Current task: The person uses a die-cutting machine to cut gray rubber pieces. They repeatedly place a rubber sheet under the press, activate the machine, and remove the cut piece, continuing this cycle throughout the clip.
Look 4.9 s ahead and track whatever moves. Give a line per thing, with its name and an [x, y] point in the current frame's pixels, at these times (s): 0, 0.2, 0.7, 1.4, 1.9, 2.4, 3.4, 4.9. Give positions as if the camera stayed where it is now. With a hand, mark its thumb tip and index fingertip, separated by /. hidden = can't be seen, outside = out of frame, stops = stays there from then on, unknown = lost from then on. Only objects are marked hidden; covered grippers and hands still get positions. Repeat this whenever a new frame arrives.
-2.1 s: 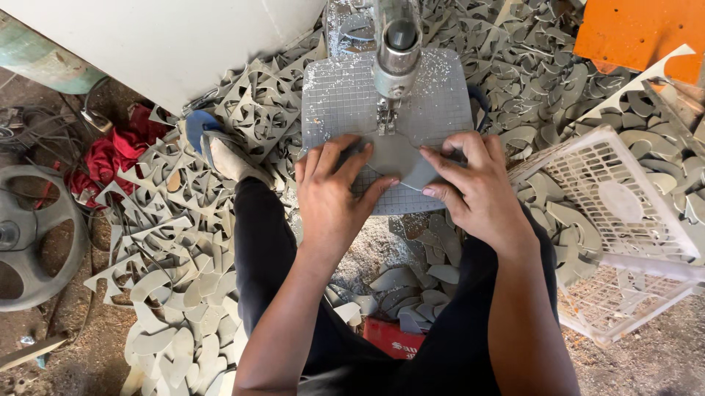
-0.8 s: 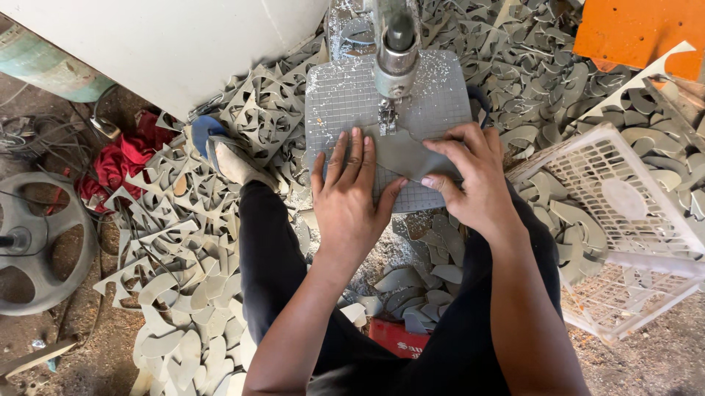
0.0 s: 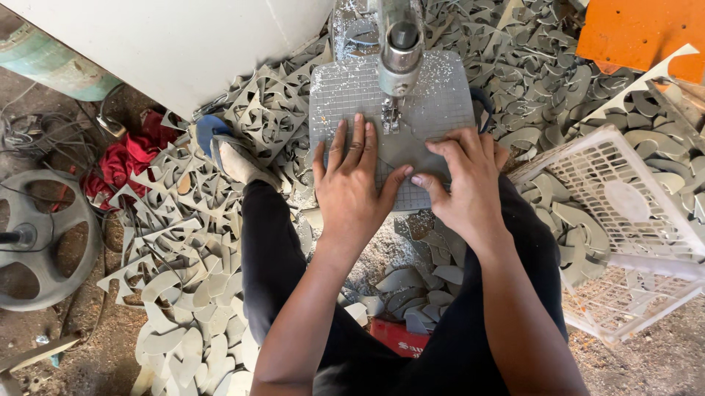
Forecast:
left hand: [408, 168]/[365, 123] [409, 166]/[366, 122] [408, 162]/[366, 115] [405, 153]/[367, 104] [405, 149]/[371, 95] [401, 146]/[379, 87] [387, 141]/[378, 93] [384, 143]/[378, 96]
right hand: [416, 179]/[430, 147] [414, 178]/[430, 146] [412, 174]/[429, 147] [404, 168]/[427, 142] [395, 165]/[423, 139] [386, 163]/[416, 141] [380, 158]/[415, 141] [385, 197]/[421, 114]

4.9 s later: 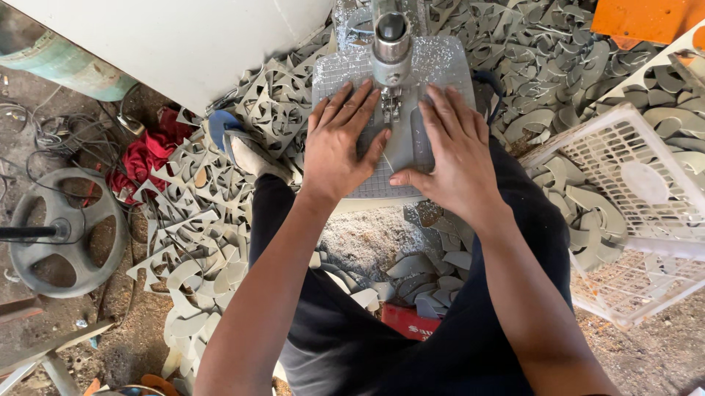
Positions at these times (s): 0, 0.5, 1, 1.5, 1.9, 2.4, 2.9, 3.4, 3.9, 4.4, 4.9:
gray rubber piece: [398, 134] [396, 131] [395, 131] [385, 129] [383, 128] [381, 126] [381, 125] [380, 121] [379, 115] [376, 110] [375, 107]
left hand: [387, 132]/[380, 85] [391, 132]/[380, 86] [392, 132]/[382, 86] [384, 115]/[379, 86] [408, 153]/[380, 92] [401, 138]/[379, 89] [399, 146]/[380, 98] [397, 139]/[379, 95] [391, 134]/[375, 93] [385, 126]/[374, 91] [387, 117]/[378, 85]
right hand: [390, 185]/[423, 101] [377, 182]/[410, 94] [368, 175]/[413, 91] [403, 143]/[410, 104] [410, 132]/[407, 102] [415, 130]/[408, 103] [415, 128]/[406, 100] [415, 130]/[407, 101] [417, 130]/[410, 102] [417, 139]/[413, 114] [418, 140]/[412, 113]

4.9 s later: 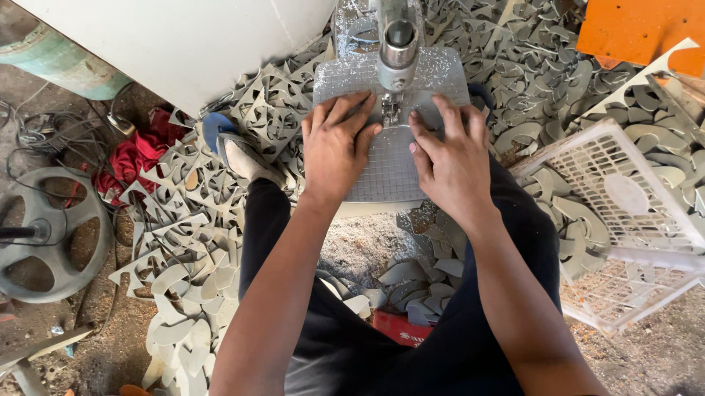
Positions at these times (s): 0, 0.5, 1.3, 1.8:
gray rubber piece: [373, 113] [367, 109] [300, 107] [485, 196]
left hand: [386, 123]/[377, 92] [387, 116]/[374, 82] [293, 142]/[286, 145] [404, 252]/[408, 220]
right hand: [414, 147]/[410, 121] [415, 151]/[410, 125] [510, 95]/[550, 57] [550, 192]/[541, 179]

